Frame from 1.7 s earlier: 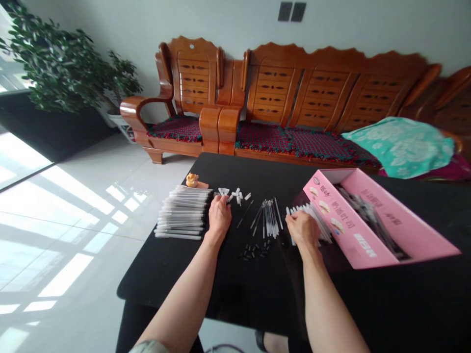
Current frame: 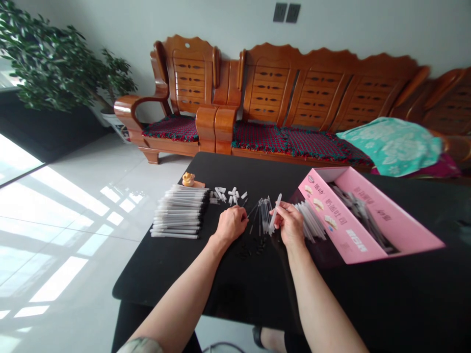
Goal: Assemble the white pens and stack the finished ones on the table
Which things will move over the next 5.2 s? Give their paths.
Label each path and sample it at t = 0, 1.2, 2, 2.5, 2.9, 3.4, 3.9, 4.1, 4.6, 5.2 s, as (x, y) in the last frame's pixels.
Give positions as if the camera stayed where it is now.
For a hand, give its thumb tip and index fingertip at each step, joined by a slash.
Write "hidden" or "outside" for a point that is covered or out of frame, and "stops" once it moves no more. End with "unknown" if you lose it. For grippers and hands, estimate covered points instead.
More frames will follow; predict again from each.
white pen: (275, 214) (290, 206) (282, 208) (277, 208) (275, 209) (274, 209) (272, 210) stops
left hand: (246, 220)/(245, 220) (246, 216)/(247, 219) (257, 237)/(261, 237) (258, 219)/(255, 218) (256, 218)/(256, 210) (255, 215)/(251, 213) (257, 217)/(253, 214) (258, 215)/(252, 213) (257, 214)/(252, 212) (252, 206)/(252, 219)
right hand: (279, 207)/(279, 205) (295, 204)/(299, 202) (284, 206)/(284, 204) (280, 208)/(281, 204) (279, 208)/(279, 204) (278, 208)/(279, 205) stops

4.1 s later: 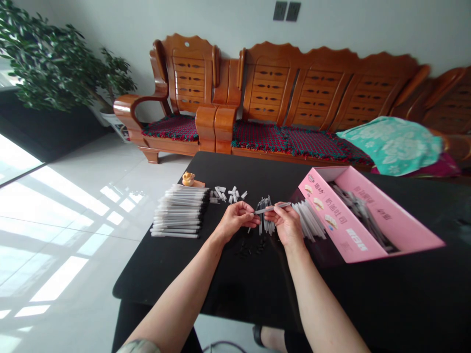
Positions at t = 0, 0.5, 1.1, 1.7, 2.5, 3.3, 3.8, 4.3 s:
left hand: (258, 215)/(252, 212) (257, 214)/(252, 212) (252, 205)/(252, 218) (253, 206)/(251, 217) (256, 212)/(251, 208) (255, 211)/(252, 215) (230, 204)/(236, 198) (229, 206)/(231, 199)
right hand: (276, 208)/(278, 205) (274, 208)/(278, 206) (275, 207)/(279, 206) (274, 207)/(278, 207) (274, 207)/(278, 207) (275, 207)/(278, 207) (270, 209)/(269, 209) (270, 209)/(268, 211)

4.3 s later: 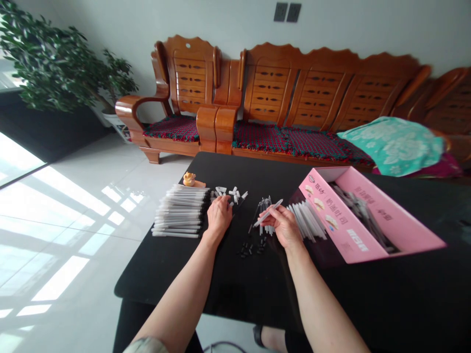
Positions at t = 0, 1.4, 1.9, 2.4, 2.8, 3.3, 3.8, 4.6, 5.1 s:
white pen: (268, 213) (251, 213) (262, 219) (253, 212) (186, 188) (187, 187) (188, 186) (189, 187) hidden
left hand: (230, 207)/(232, 199) (250, 204)/(244, 208) (255, 206)/(252, 208) (239, 196)/(237, 196) (165, 185)/(163, 184) (165, 183)/(166, 183) (167, 183)/(170, 182) (169, 184)/(172, 183) (179, 180)/(181, 175)
right hand: (271, 209)/(268, 211) (258, 218)/(255, 227) (265, 219)/(259, 227) (268, 211)/(257, 213) (271, 210)/(263, 209) (270, 211)/(262, 210) (269, 211)/(261, 210) (269, 212)/(261, 211) (273, 209)/(266, 208)

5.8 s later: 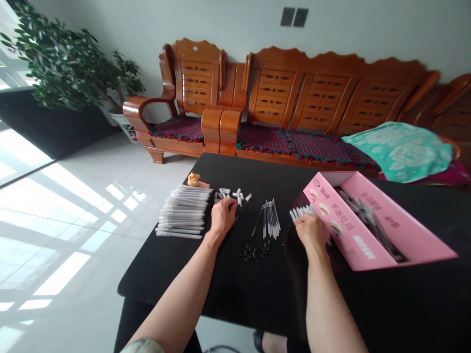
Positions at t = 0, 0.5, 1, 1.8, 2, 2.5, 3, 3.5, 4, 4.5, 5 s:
white pen: hidden (283, 216) (291, 208) (286, 208) (276, 213) (289, 209) stops
left hand: (235, 204)/(238, 205) (241, 214)/(238, 216) (246, 214)/(246, 214) (258, 220)/(257, 221) (263, 217)/(260, 219) (243, 209)/(245, 203) (236, 209)/(240, 202) (275, 248)/(278, 242) (261, 249)/(263, 249) (259, 245)/(263, 245) (253, 232)/(249, 232)
right hand: (296, 220)/(298, 223) (286, 209)/(286, 214) (291, 208)/(293, 206) (285, 210)/(287, 208) (278, 213)/(278, 211) (289, 210)/(289, 208) stops

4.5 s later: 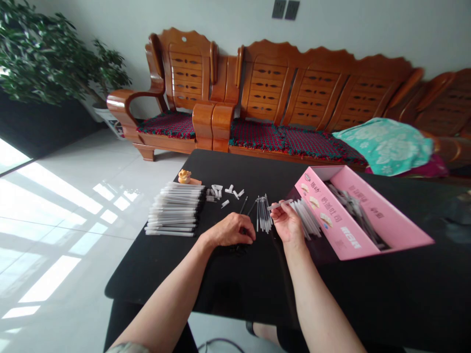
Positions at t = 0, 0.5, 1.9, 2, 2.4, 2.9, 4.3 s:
white pen: (280, 205) (281, 204) (278, 206) (279, 205) (277, 205) (276, 206) (269, 208)
left hand: (251, 240)/(255, 239) (246, 227)/(242, 227) (203, 246)/(203, 248) (193, 247)/(190, 251) (211, 247)/(209, 249) (228, 228)/(226, 229) (244, 213)/(246, 209)
right hand: (282, 204)/(282, 202) (281, 204)/(281, 202) (279, 206)/(279, 203) (279, 205)/(279, 203) (278, 206)/(278, 203) (277, 206)/(278, 203) (271, 208)/(271, 205)

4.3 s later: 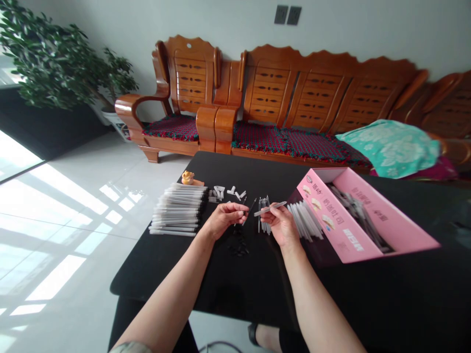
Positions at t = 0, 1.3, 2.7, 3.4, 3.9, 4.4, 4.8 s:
left hand: (245, 214)/(247, 210) (250, 216)/(246, 217) (250, 211)/(248, 217) stops

